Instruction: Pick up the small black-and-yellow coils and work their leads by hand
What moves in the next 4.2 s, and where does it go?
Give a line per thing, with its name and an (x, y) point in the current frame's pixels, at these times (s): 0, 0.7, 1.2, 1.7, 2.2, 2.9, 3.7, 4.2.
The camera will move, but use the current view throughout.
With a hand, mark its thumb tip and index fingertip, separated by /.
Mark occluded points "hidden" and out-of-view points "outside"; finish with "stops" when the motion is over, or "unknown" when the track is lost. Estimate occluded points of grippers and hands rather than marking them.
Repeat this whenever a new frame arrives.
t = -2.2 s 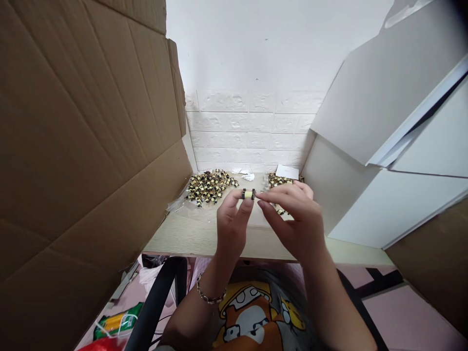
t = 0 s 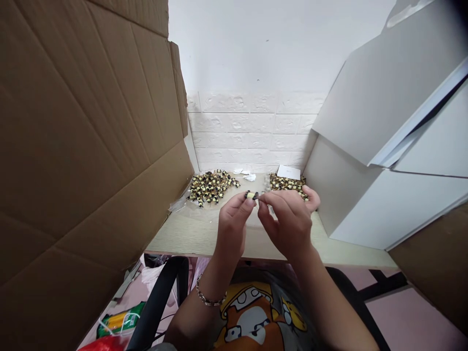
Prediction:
small black-and-yellow coil: (252, 195) (249, 195) (251, 197) (251, 198) (260, 200) (259, 180) (260, 183) (253, 181)
left hand: (253, 199)/(257, 201) (246, 196)/(251, 205) (249, 198)/(254, 206) (251, 201)/(257, 205) (261, 201)/(258, 210) (258, 187)/(258, 183) (257, 188)/(260, 181) (255, 183)/(257, 183)
right hand: (264, 203)/(261, 204) (264, 199)/(262, 204) (269, 194)/(266, 200) (266, 194)/(264, 199) (269, 194)/(268, 200) (270, 182)/(268, 183) (275, 185)/(270, 189) (267, 186)/(262, 192)

